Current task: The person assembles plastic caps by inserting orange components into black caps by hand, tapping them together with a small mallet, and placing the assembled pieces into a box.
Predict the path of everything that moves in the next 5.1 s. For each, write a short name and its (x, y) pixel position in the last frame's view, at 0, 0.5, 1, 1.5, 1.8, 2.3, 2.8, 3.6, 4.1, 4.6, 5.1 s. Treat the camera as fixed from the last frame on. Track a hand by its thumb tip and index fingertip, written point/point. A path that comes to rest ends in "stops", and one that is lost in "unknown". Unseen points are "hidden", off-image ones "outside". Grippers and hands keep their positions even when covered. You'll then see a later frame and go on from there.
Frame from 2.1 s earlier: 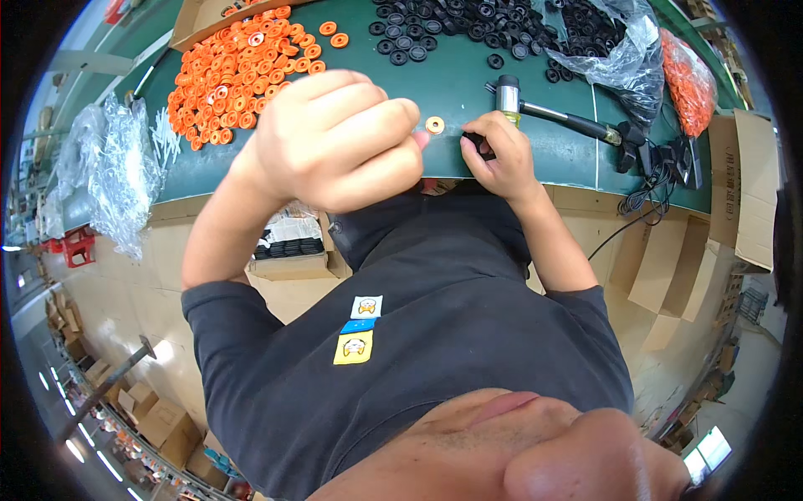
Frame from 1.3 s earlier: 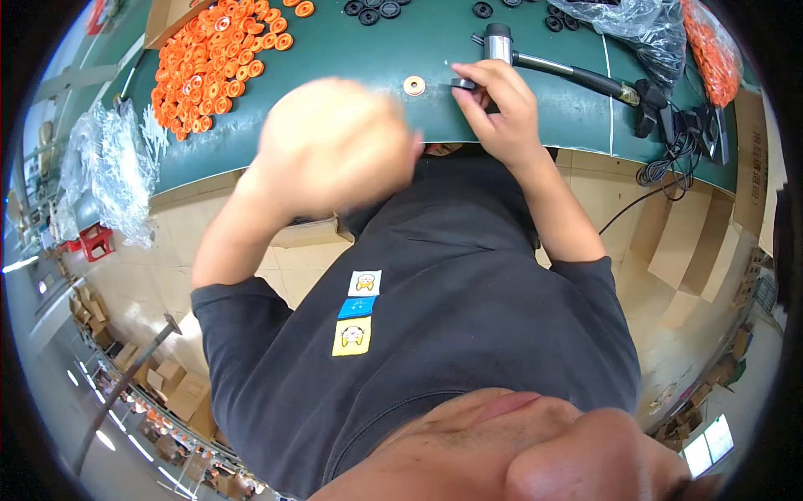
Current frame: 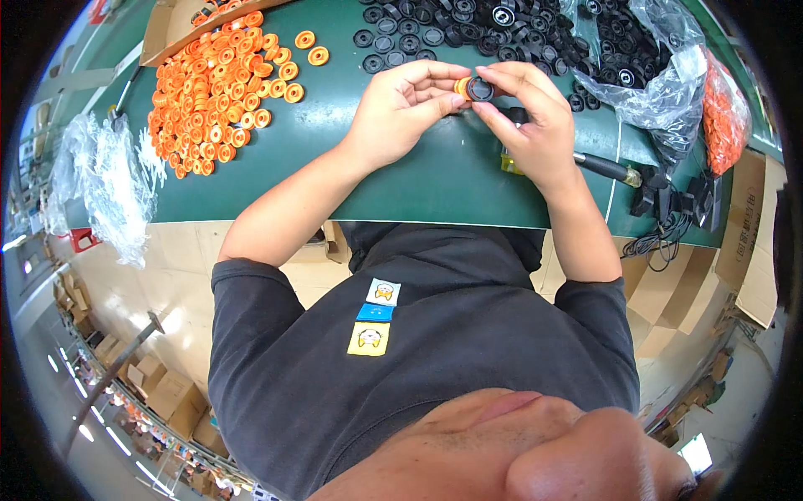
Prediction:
mallet with yellow tip: (580, 159) (580, 159) (580, 159) (580, 159) (580, 159) (580, 159) (580, 159) (580, 159) (539, 160) (514, 157) (511, 177)
orange plastic insert: (463, 88) (461, 90) (461, 93) hidden hidden hidden (466, 87) (463, 132) stops
black plastic cap: (481, 89) (473, 93) (468, 93) (465, 99) (465, 101) (464, 101) (466, 90) (462, 130) stops
left hand: (459, 99)/(468, 70) (455, 98)/(468, 73) (453, 101)/(468, 76) (447, 103)/(462, 79) (449, 98)/(465, 83) (455, 99)/(465, 86) (460, 97)/(465, 76) (464, 128)/(470, 116) (459, 83)/(466, 76) stops

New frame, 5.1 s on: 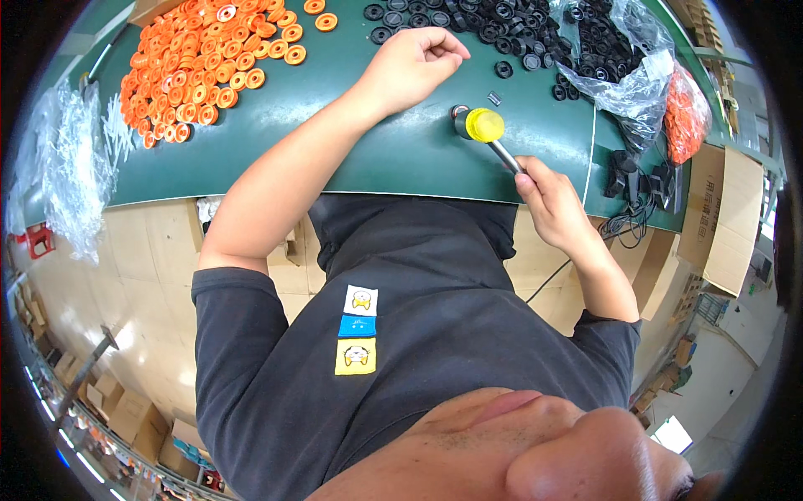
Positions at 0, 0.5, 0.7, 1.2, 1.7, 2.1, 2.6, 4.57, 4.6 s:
mallet with yellow tip: (503, 154) (539, 136) (543, 134) (601, 151) stops
orange plastic insert: (459, 110) (457, 105) (459, 72) hidden hidden hidden hidden hidden hidden
black plastic cap: (459, 109) (458, 105) (459, 72) hidden hidden hidden hidden hidden hidden
orange plastic insert: (314, 5) (314, 5) (314, 5) (314, 5) outside (494, 49) (493, 52) stops
black plastic cap: (503, 69) (503, 69) (503, 69) (498, 65) (504, 51) (510, 51) (508, 53) (494, 59) (494, 59)
left hand: (461, 62)/(466, 58) (454, 117)/(461, 96) (457, 86)/(467, 70) outside outside (487, 59)/(488, 40) (483, 63)/(485, 43) stops
right hand: (518, 177)/(512, 167) (539, 156)/(543, 144) (543, 138)/(547, 120) (489, 67)/(490, 54) (492, 61)/(493, 43) (502, 64)/(512, 51) (501, 70)/(505, 40) (488, 74)/(493, 49) (487, 74)/(491, 48)

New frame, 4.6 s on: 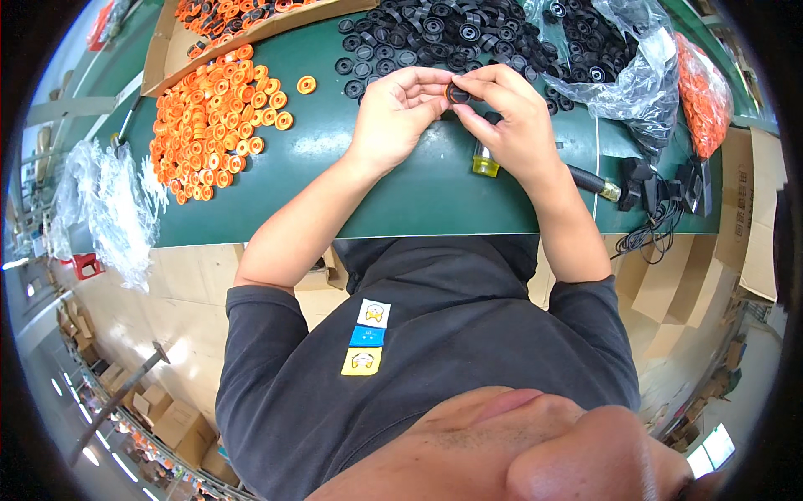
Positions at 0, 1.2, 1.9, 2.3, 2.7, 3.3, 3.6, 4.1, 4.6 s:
left hand: (449, 101)/(452, 79) (438, 97)/(443, 75) (443, 97)/(450, 74) (442, 98)/(449, 76) (446, 93)/(450, 77) (449, 91)/(451, 76) stops
right hand: (460, 107)/(456, 81) (451, 106)/(454, 77) (457, 106)/(460, 79) (458, 106)/(461, 80) (455, 102)/(457, 74) (460, 92)/(454, 81) (462, 90)/(457, 80) (464, 87)/(459, 77) (468, 93)/(459, 64)

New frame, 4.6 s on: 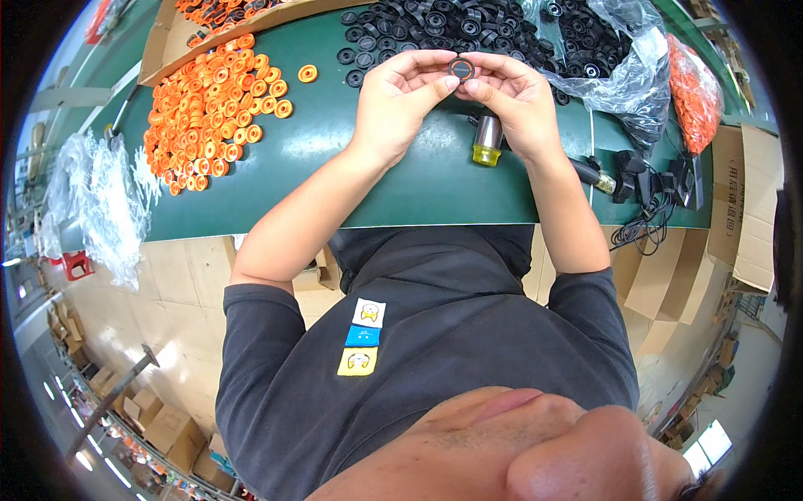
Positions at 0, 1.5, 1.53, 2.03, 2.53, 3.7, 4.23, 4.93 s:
mallet with yellow tip: (573, 165) (573, 165) (573, 165) (573, 165) (573, 165) (573, 165) (530, 165) (494, 154)
orange plastic insert: (462, 69) (462, 78) (462, 78) (465, 80) (467, 82) hidden hidden (456, 130)
black plastic cap: (462, 69) (462, 80) (462, 80) (464, 87) (467, 82) hidden hidden (456, 128)
left hand: (453, 77)/(453, 58) (453, 86)/(458, 65) (454, 88)/(459, 66) (458, 92)/(460, 77) (461, 81)/(464, 66) (445, 114)/(452, 107) (464, 123)/(463, 115) (432, 50)/(434, 52)
right hand: (468, 83)/(460, 55) (469, 88)/(458, 64) (469, 88)/(458, 65) (469, 84)/(463, 75) (578, 112)/(579, 98) (537, 113)/(542, 92) (548, 177)/(547, 172) (522, 178)/(520, 156)

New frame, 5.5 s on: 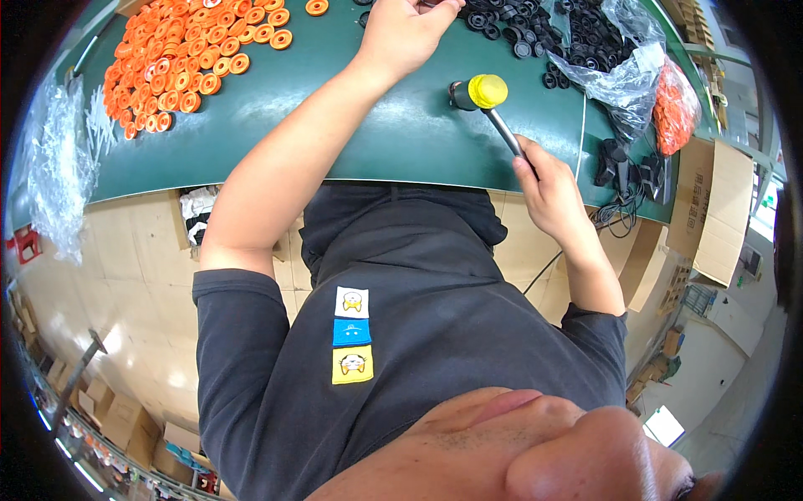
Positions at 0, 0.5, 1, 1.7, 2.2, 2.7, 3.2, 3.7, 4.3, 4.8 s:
mallet with yellow tip: (504, 133) (522, 130) (521, 120) (510, 94) stops
orange plastic insert: (458, 93) (458, 93) (451, 86) (472, 81) (472, 52) hidden hidden hidden hidden hidden
black plastic cap: (458, 91) (458, 91) (451, 86) (464, 79) (465, 52) hidden hidden hidden hidden hidden
orange plastic insert: (316, 6) (316, 6) (316, 6) (316, 6) (316, 6) (316, 6) (387, 12) (461, 30) (465, 38) (469, 41)
black plastic cap: hidden hidden hidden hidden hidden (525, 37) (525, 37) (501, 20) (505, 27) (511, 31)
left hand: (451, 4)/(453, 7) (456, 41)/(459, 33) (450, 105)/(440, 75) (471, 107)/(467, 65) (462, 50)/(460, 53) outside outside (447, 29)/(462, 23) (458, 53)/(464, 32) (453, 54)/(462, 33)
right hand: (517, 161)/(512, 140) (526, 160)/(523, 140) (524, 150)/(520, 128) (500, 75)/(502, 49) (480, 72)/(480, 44) (499, 51)/(496, 31) (495, 49)/(498, 26) (481, 32)/(482, 17) (475, 53)/(481, 25) (472, 59)/(482, 29)

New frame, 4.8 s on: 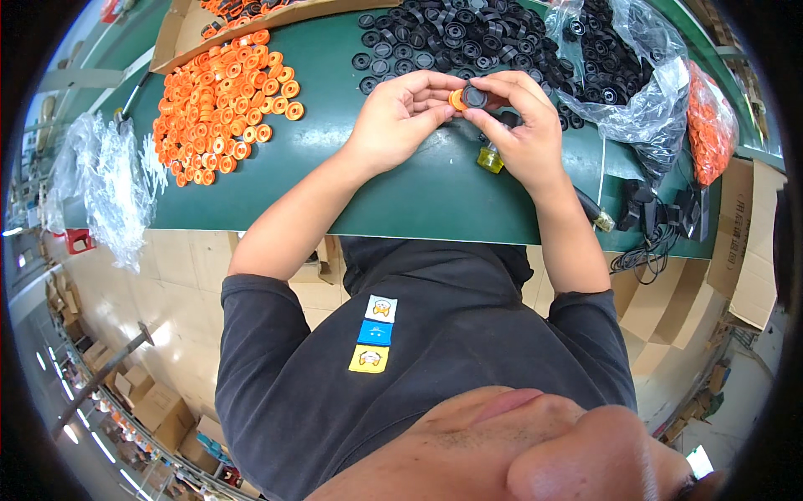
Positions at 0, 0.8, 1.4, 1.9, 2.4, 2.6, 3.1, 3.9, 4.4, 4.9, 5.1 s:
mallet with yellow tip: (497, 150) (497, 150) (497, 150) (497, 150) (497, 150) (497, 150) (497, 150) (497, 150) (541, 157) (509, 152) (503, 146)
orange plastic insert: (458, 99) (455, 106) hidden hidden hidden hidden (461, 89) (461, 91) (464, 131) (464, 131) hidden
black plastic cap: (473, 96) (463, 107) (458, 107) (459, 103) (458, 105) (461, 104) (456, 94) (461, 97) (463, 131) (463, 131) hidden
left hand: (451, 110)/(460, 85) (447, 115)/(459, 92) (452, 110)/(457, 91) (443, 102)/(460, 86) (444, 111)/(458, 87) (449, 108)/(461, 81) (450, 100)/(457, 82) (454, 95)/(458, 79) (456, 108)/(459, 100) (449, 91)/(454, 82) (445, 78)/(448, 69)
right hand: (468, 114)/(473, 82) (461, 123)/(467, 94) (457, 124)/(461, 97) (458, 119)/(465, 91) (459, 122)/(463, 95) (458, 119)/(464, 94) (459, 105)/(460, 81) (464, 102)/(462, 88) (534, 168)/(554, 162) (512, 166)/(500, 163) (510, 160)/(499, 158)

